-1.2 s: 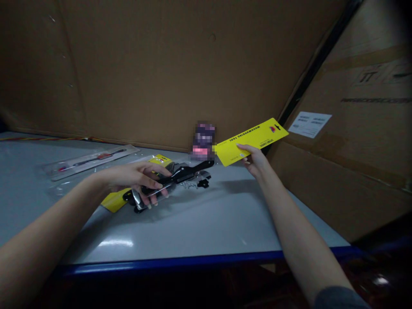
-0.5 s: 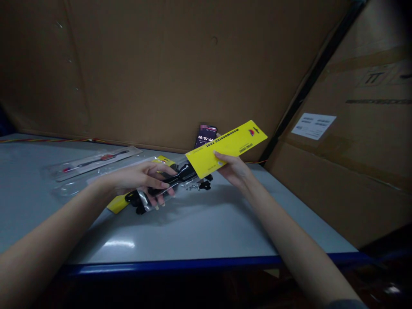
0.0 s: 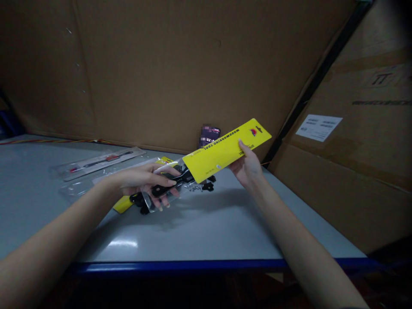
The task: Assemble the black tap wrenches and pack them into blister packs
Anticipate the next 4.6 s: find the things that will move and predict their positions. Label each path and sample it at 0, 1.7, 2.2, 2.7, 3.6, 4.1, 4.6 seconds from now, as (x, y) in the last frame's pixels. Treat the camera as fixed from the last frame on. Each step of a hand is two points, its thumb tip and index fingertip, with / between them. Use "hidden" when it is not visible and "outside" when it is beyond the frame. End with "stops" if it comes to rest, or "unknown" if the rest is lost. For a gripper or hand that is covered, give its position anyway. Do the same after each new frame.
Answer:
yellow backing card: (227, 151) (128, 122) (94, 159) (89, 161) (80, 165) stops
black wrench in clear blister: (182, 179) (122, 120) (92, 154) (90, 155) (86, 158) stops
black two-handled wrench: hidden (167, 192) (167, 192) (167, 192) (171, 192) (171, 189) (179, 170)
flat metal blade: hidden (200, 179) (200, 179) (200, 179) (202, 176) (203, 166) (194, 163)
left hand: (175, 185)/(182, 176) (110, 135)/(118, 120) (84, 163)/(89, 155) unknown
right hand: (238, 142)/(232, 140) (224, 148)/(225, 145) (208, 159)/(205, 155) (205, 173)/(204, 171) (197, 182)/(201, 173) (201, 168)/(206, 163) (197, 167)/(198, 158)

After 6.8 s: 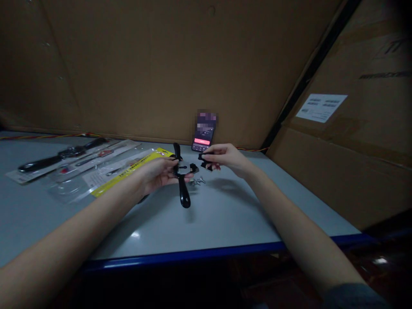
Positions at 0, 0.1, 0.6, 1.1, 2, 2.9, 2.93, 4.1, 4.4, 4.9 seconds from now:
black two-handled wrench: (181, 173) (183, 175) (191, 182) (191, 181) (187, 174) (178, 169) (178, 170) (184, 180) (185, 180) (186, 176)
small black cap plate: (203, 158) (200, 161) (196, 179) (195, 179) (192, 172) (182, 166) (182, 166) (189, 179) (190, 177) (190, 174)
small silver screw: hidden hidden hidden hidden hidden (201, 180) (200, 180) (186, 172) (186, 172) (185, 167)
left hand: (179, 163)/(187, 162) (182, 165)/(189, 164) (191, 169)/(200, 173) (195, 179)/(200, 174) (189, 172)/(194, 165) (181, 168)/(184, 158) (181, 168)/(185, 159) (187, 178)/(193, 172) (190, 177)/(192, 174) (187, 173)/(193, 169)
right hand: (203, 160)/(203, 158) (201, 158)/(197, 155) (189, 172)/(190, 162) (186, 168)/(192, 157) (191, 164)/(197, 169) (200, 184)/(202, 177) (200, 183)/(202, 176) (185, 171)/(192, 172) (185, 171)/(187, 172) (187, 164)/(186, 168)

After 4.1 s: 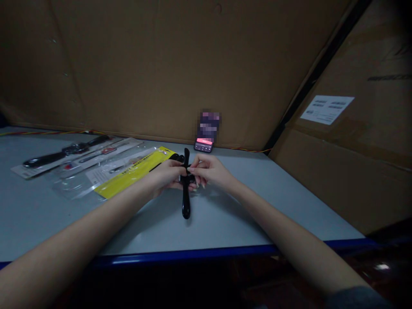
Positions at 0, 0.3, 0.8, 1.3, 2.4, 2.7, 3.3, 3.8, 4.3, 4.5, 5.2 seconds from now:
right hand: (188, 170)/(194, 171) (187, 170)/(189, 171) (189, 163)/(188, 167) (188, 168)/(193, 168) (195, 169)/(196, 173) (196, 169)/(196, 173) (192, 169)/(190, 173) (192, 172)/(186, 169) (191, 171)/(185, 169) (193, 172)/(187, 170) (191, 175)/(194, 178)

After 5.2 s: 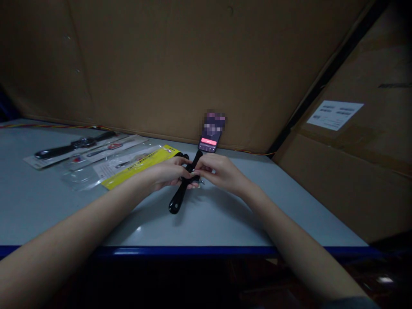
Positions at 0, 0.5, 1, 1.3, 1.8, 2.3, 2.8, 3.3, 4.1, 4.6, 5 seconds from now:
small silver screw: (194, 172) (194, 172) (194, 170) (194, 168) (191, 168) (191, 169) (194, 165) stops
left hand: (194, 179)/(197, 164) (194, 178)/(197, 163) (198, 185)/(197, 163) (196, 183)/(197, 163) (198, 184)/(197, 167) (194, 182)/(196, 166) (191, 170)/(196, 161) (192, 169)/(192, 155) (194, 169)/(200, 160) (194, 173)/(194, 157) (194, 175)/(193, 157)
right hand: (195, 173)/(199, 176) (200, 172)/(198, 174) (199, 169)/(198, 174) (199, 168)/(197, 172) (195, 171)/(192, 175) (195, 173)/(192, 174) (199, 167)/(196, 169) (198, 167)/(192, 165) (196, 167)/(194, 164) stops

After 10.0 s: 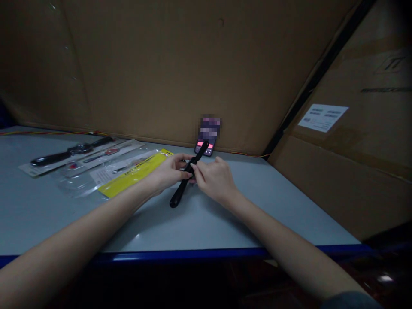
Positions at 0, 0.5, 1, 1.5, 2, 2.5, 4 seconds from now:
black two-handled wrench: (191, 172) (187, 166) (191, 166) (196, 168) (218, 161) (216, 157) (210, 158)
small black cap plate: hidden (193, 167) (195, 167) (199, 172) (223, 163) (219, 157) hidden
small silver screw: hidden (193, 165) (194, 164) (198, 172) hidden hidden hidden
empty clear blister shell: (122, 169) (122, 169) (122, 169) (122, 169) (122, 169) (133, 161) (178, 178)
left hand: (194, 177)/(198, 160) (191, 171)/(197, 156) (192, 169)/(201, 153) (198, 181)/(199, 157) (153, 158)/(143, 151) (152, 154)/(145, 156) (190, 157)/(196, 160)
right hand: (195, 167)/(198, 173) (197, 160)/(202, 163) (198, 168)/(198, 157) (205, 154)/(200, 157) (231, 144)/(228, 150) stops

